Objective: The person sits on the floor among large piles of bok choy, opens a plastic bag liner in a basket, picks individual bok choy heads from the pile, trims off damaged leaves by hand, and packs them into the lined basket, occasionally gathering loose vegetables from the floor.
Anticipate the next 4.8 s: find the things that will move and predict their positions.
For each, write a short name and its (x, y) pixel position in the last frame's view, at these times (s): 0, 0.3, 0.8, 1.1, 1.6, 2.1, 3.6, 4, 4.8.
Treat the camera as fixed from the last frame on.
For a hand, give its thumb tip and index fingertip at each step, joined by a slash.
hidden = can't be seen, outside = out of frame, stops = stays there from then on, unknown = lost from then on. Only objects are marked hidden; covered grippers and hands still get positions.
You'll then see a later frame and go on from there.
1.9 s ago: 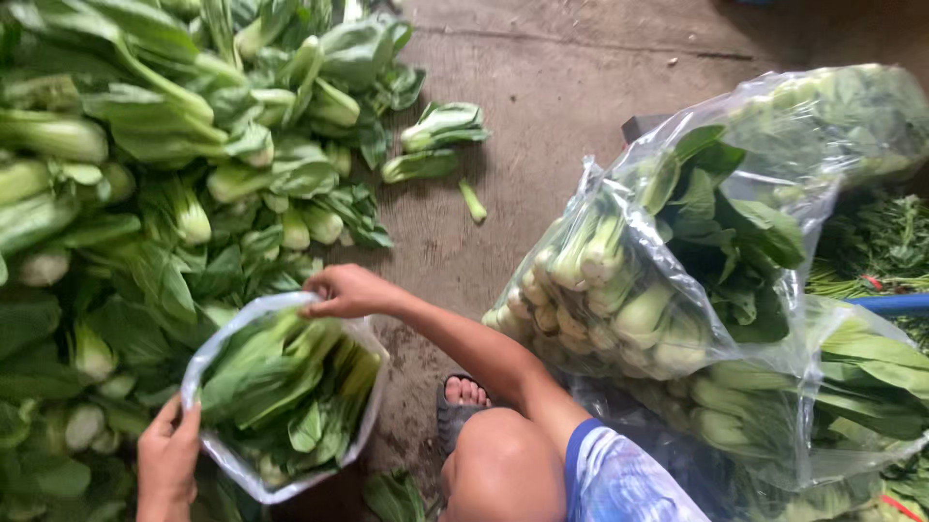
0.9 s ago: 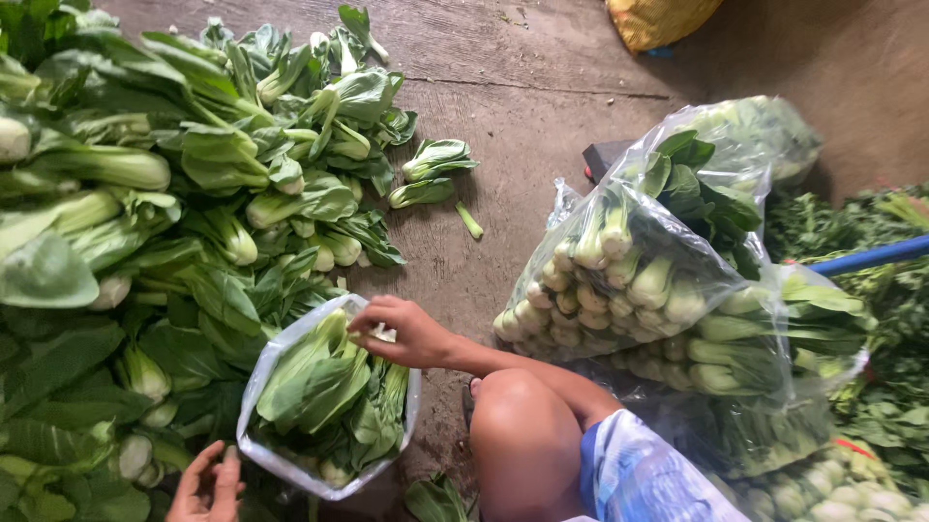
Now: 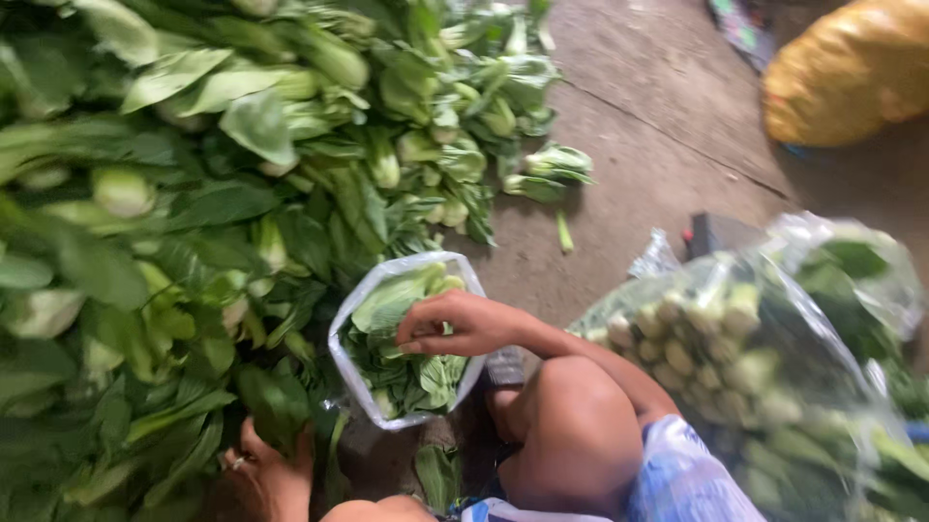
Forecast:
bunch of small bok choy heads: hidden hidden hidden (420, 134) (502, 105) (484, 137) (436, 291) (442, 293) (458, 307)
left hand: (306, 430)/(240, 419) (310, 440)/(263, 442) (266, 448)/(241, 449) (199, 493)/(185, 493) (119, 438)/(109, 458) (29, 443)/(19, 468) (189, 420)/(176, 425) (217, 451)/(183, 464) (223, 457)/(205, 409)
right hand: (415, 352)/(404, 346) (450, 288)/(438, 281) (409, 170)/(393, 126) (425, 152)/(411, 119) (530, 56)/(499, 51) (476, 95)/(458, 70) (457, 307)/(407, 262) (460, 310)/(410, 263) (469, 345)/(417, 295)

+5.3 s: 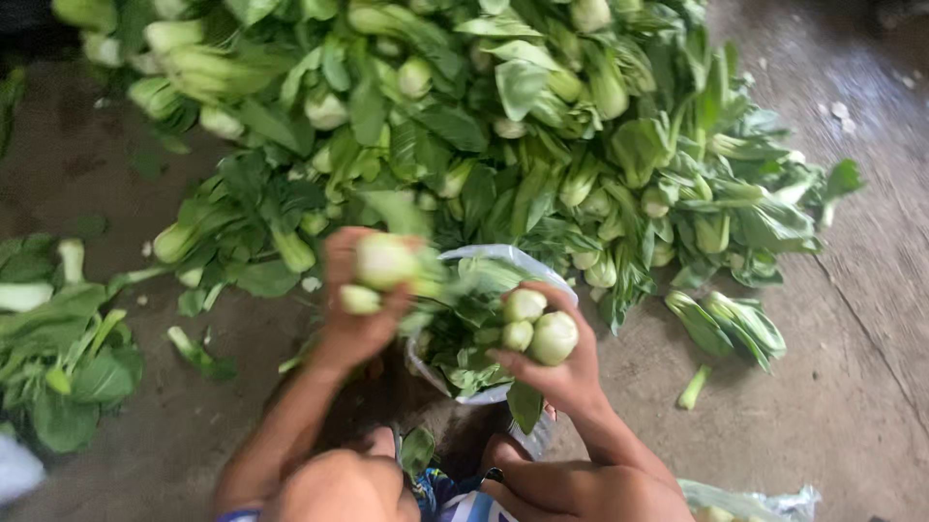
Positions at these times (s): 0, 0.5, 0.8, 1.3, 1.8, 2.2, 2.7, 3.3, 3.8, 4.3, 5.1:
clear plastic bag with rolled rim: (482, 325) (482, 325) (482, 325) (482, 325) (482, 325) (489, 314) (495, 333) (484, 345) (470, 321) stops
bunch of small bok choy heads: (531, 331) (506, 312) (499, 318) (495, 305) (519, 293) (569, 318) (493, 354) (487, 375) (481, 359) (468, 381) (468, 381)
bunch of three bok choy heads: hidden hidden hidden hidden hidden hidden hidden hidden hidden (302, 236) (517, 322)
left hand: (419, 294)/(387, 241) (499, 356)/(455, 250) (508, 356)/(469, 278) (506, 336)/(481, 272) (538, 362)/(488, 281) (430, 329)/(407, 314) (420, 409)/(421, 390) (431, 410)/(434, 392) (394, 268)/(383, 273) (320, 262)/(294, 248) (326, 232)/(330, 200)
right hand: (493, 360)/(517, 289) (510, 341)/(527, 277) (505, 348)/(515, 285) (533, 317)/(538, 272) (501, 345)/(534, 253) (554, 367)/(573, 264) (445, 401)/(450, 324) (439, 408)/(429, 357) (444, 409)/(425, 337) (454, 383)/(437, 309) (483, 336)/(505, 287)

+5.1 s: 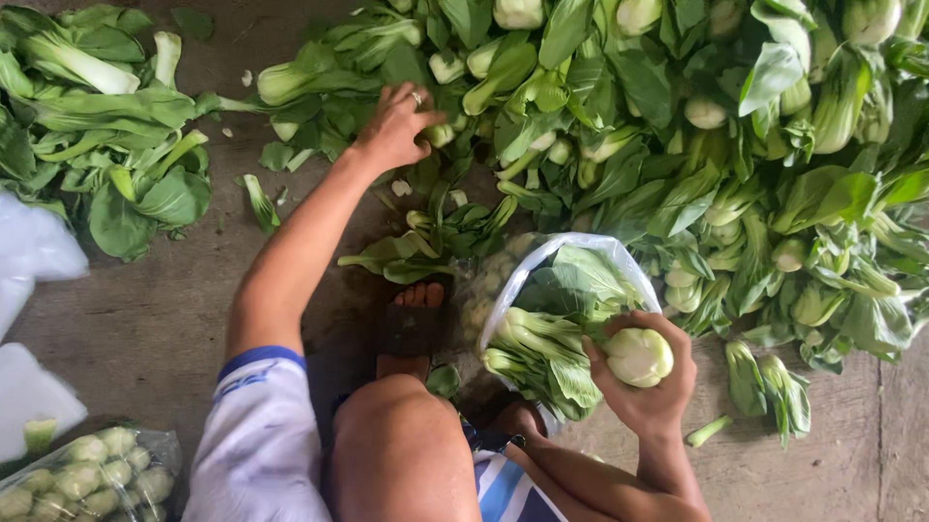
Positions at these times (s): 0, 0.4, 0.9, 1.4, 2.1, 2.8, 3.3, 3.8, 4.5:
clear plastic bag with rolled rim: (559, 312) (559, 312) (559, 312) (559, 312) (559, 312) (559, 312) (556, 332) (560, 343) (554, 340)
bunch of three bok choy heads: (634, 352) (612, 325) (697, 357) (673, 345) (666, 349) (711, 358) (596, 322) (600, 338) (597, 341)
left hand: (431, 151)/(450, 118) (573, 320)/(590, 276) (333, 98)/(335, 48) (307, 134)/(275, 84) (623, 397)/(648, 289) (649, 342)/(695, 284) (564, 249)/(552, 260) (561, 254)/(550, 257) (547, 254)/(534, 254)
right hand: (587, 347)/(639, 313) (581, 359)/(618, 293) (708, 369)/(736, 326) (771, 375)/(731, 314) (642, 394)/(715, 315) (663, 388)/(729, 310) (543, 347)/(574, 268) (511, 338)/(551, 278) (480, 364)/(522, 282)

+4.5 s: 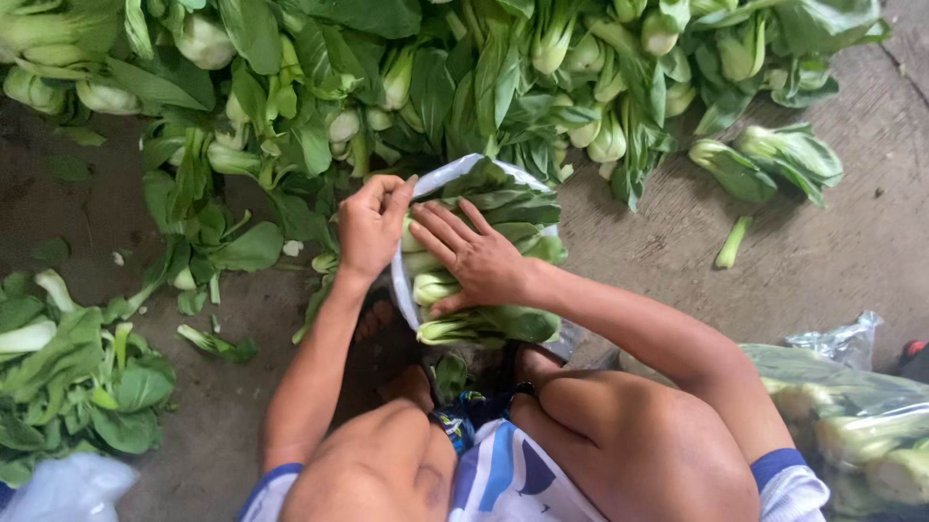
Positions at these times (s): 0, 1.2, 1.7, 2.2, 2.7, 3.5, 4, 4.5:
clear plastic bag with rolled rim: (476, 252) (472, 258) (472, 260) (476, 264) (479, 267) (474, 274) (438, 275) (440, 263)
left hand: (409, 183)/(405, 191) (432, 333)/(437, 342) (482, 381)/(508, 329) (516, 326)/(528, 305) (536, 280)/(547, 264) (527, 204)/(530, 204) (469, 205)/(483, 198) outside
right hand: (433, 318)/(412, 223) (440, 327)/(412, 289) (576, 241)/(575, 239) (560, 284)/(570, 288) (562, 281)/(565, 264) (549, 278)/(539, 267) (533, 299)/(512, 263) (613, 48)/(592, 25)

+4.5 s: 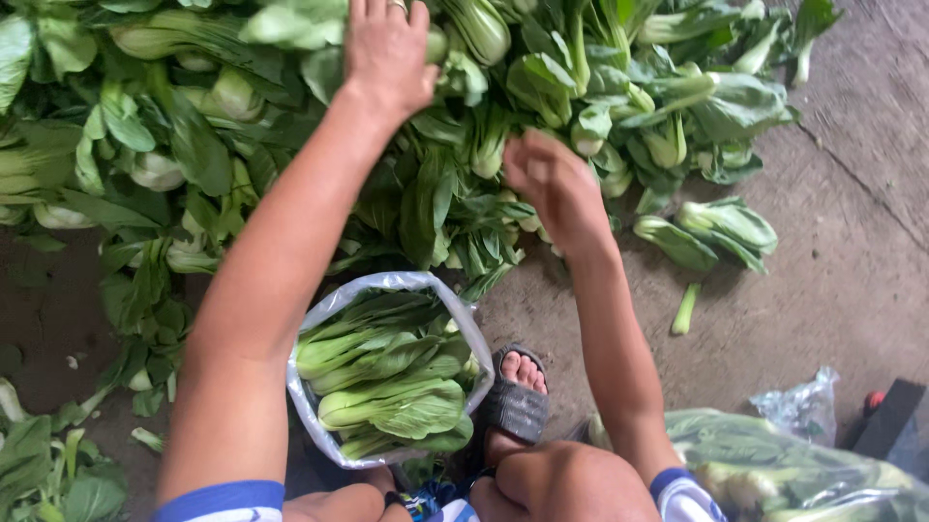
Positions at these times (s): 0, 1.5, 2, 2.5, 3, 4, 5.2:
bunch of large long bok choy heads: hidden (502, 256) (549, 275) (515, 264) (518, 289) (420, 384) (415, 385)
left hand: (434, 70)/outside (510, 185)/(489, 136) (462, 151)/(410, 107) (497, 300)/(471, 173) (527, 380)/(490, 222) (447, 419)/(428, 334) (439, 344)/(435, 302)
right hand: (539, 159)/(521, 137) (589, 209)/(548, 172) (610, 239)/(558, 200) (576, 302)/(595, 209) (512, 378)/(551, 219) (492, 341)/(493, 346) (523, 238)/(550, 196)

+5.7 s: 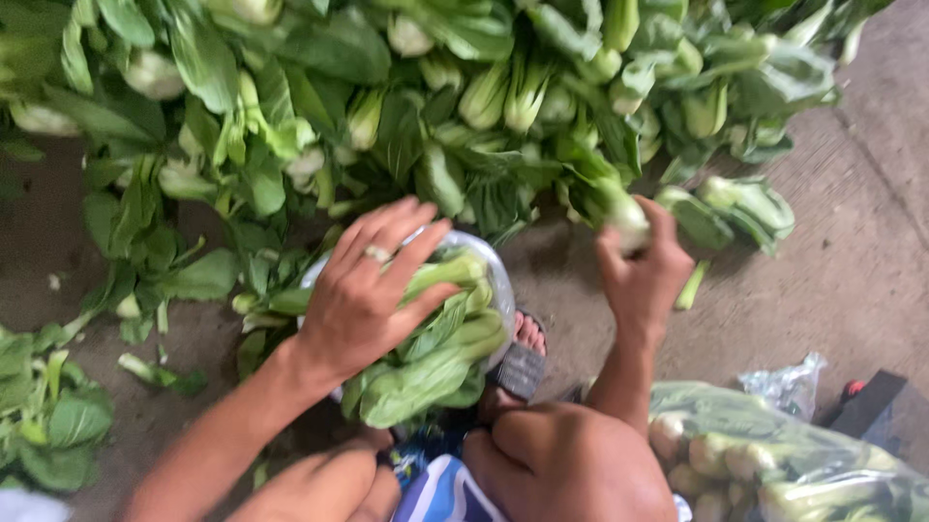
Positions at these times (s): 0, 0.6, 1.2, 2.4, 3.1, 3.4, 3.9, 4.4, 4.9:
clear plastic bag with rolled rim: (409, 322) (414, 318) (404, 294) (384, 260) (386, 286) (387, 287) (380, 312) stops
bunch of large long bok choy heads: (428, 334) (412, 312) (411, 301) (390, 305) stops
small bok choy head: (607, 200) (620, 246) (620, 246) (620, 246) (620, 246) (620, 246) (620, 246) (567, 211) (581, 306)
left hand: (447, 289)/(436, 226) (454, 261)/(417, 199) (437, 249)/(413, 225) (284, 237)/(293, 209) (267, 325)/(265, 311) (343, 397)/(347, 379) (332, 428)/(320, 433) (408, 505)/(388, 473) (571, 376)/(608, 306)
right hand: (610, 224)/(640, 196) (466, 244)/(455, 227) (451, 211)/(454, 202) (422, 197)/(415, 162) (520, 269)/(517, 247) (492, 318)/(506, 304) (563, 282)/(564, 243) (552, 191)/(594, 162) (604, 356)/(633, 312)

